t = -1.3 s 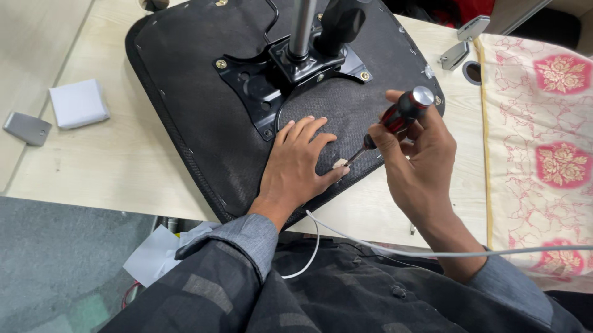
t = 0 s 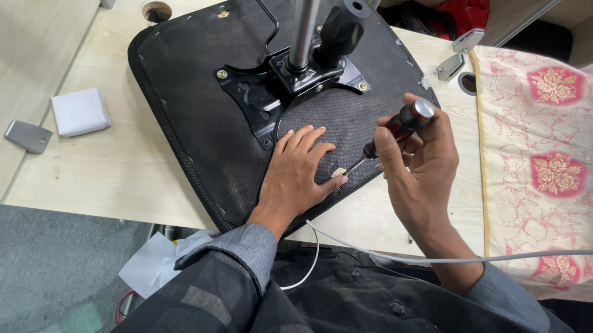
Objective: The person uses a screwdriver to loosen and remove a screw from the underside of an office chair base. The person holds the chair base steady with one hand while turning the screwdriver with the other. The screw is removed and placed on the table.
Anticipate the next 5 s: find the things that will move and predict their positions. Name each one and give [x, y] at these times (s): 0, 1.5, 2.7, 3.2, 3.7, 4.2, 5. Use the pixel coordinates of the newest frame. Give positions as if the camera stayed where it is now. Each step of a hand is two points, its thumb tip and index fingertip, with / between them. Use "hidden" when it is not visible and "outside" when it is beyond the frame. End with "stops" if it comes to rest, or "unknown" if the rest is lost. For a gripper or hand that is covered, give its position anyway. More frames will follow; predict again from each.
right hand: [381, 134]/[402, 106] [392, 132]/[400, 101] [376, 129]/[389, 124] [391, 128]/[390, 108] [375, 134]/[385, 111] [383, 128]/[388, 118] [397, 121]/[393, 110]

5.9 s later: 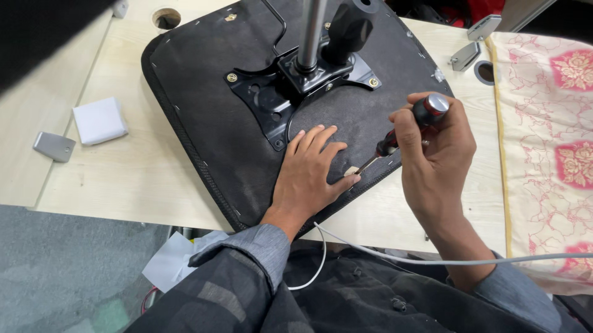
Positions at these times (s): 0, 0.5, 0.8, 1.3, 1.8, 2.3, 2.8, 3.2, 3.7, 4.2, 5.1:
red and black screwdriver: [403, 130] [399, 128] [401, 127] [403, 129] [400, 130] [400, 127] [392, 129] [393, 128] [397, 130] [392, 133] [392, 136]
right hand: [404, 118]/[412, 106] [407, 121]/[415, 96] [396, 121]/[411, 95] [413, 122]/[420, 91] [400, 122]/[405, 95] [409, 125]/[410, 94] [387, 120]/[397, 94] [399, 117]/[407, 96] [413, 123]/[410, 96] [376, 131]/[393, 103] [375, 129]/[389, 106]

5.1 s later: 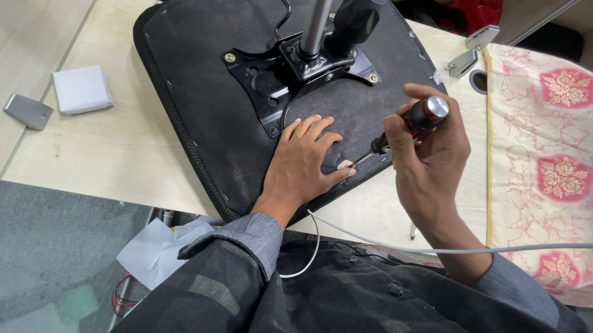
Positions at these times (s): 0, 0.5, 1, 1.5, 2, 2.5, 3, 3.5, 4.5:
right hand: [387, 119]/[402, 97] [422, 118]/[417, 100] [417, 120]/[430, 89] [418, 108]/[425, 89] [397, 121]/[416, 86] [419, 120]/[425, 85] [394, 123]/[413, 90] [399, 116]/[415, 90] [389, 123]/[417, 83]

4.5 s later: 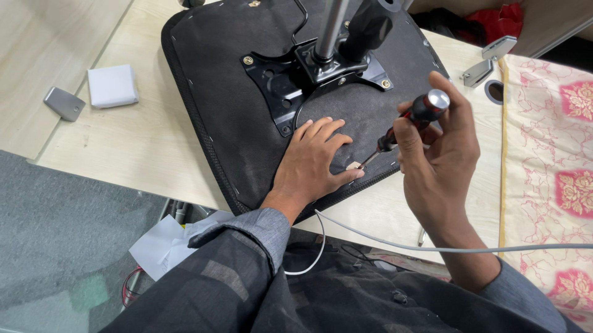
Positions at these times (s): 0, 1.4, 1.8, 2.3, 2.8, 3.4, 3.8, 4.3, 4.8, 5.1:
red and black screwdriver: [407, 124] [415, 119] [418, 118] [416, 119] [410, 119] [414, 119] [415, 119] [410, 123] [411, 123] [406, 120]
right hand: [400, 123]/[429, 85] [420, 115]/[430, 84] [425, 109]/[438, 85] [425, 112]/[441, 76] [421, 111]/[433, 90] [413, 109]/[431, 87] [418, 110]/[435, 73] [421, 115]/[437, 85] [419, 112]/[438, 86] [406, 115]/[432, 79]

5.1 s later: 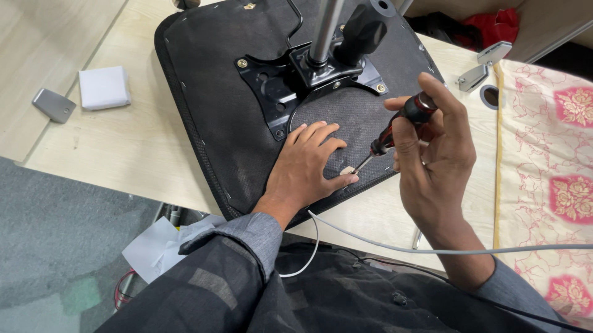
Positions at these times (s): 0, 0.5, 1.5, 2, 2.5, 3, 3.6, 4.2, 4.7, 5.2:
red and black screwdriver: [397, 127] [396, 122] [406, 125] [409, 127] [407, 125] [405, 128] [409, 129] stops
right hand: [397, 121]/[423, 86] [391, 118]/[415, 81] [402, 119]/[431, 85] [407, 121]/[432, 90] [412, 122]/[438, 89] [414, 129]/[438, 93] [419, 125]/[443, 93] [405, 125]/[440, 88] [409, 126]/[441, 99] [409, 124]/[435, 97]

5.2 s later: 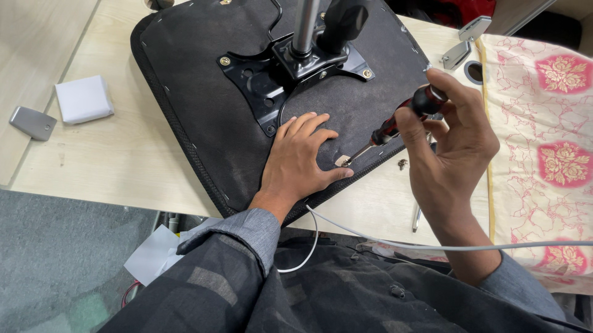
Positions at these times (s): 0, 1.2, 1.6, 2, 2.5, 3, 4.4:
left hand: [354, 176]/[335, 138] [348, 173]/[341, 159] [349, 174]/[340, 158] [353, 180]/[340, 159] [348, 172]/[337, 166] stops
right hand: [400, 110]/[424, 81] [402, 111]/[417, 76] [402, 116]/[421, 83] [417, 111]/[438, 80] [410, 114]/[424, 88] [417, 112]/[429, 84] [403, 107]/[419, 80]

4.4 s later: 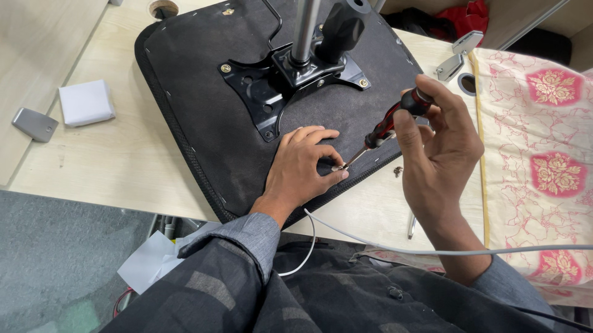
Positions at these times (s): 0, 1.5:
right hand: [400, 114]/[415, 89] [386, 119]/[412, 87]

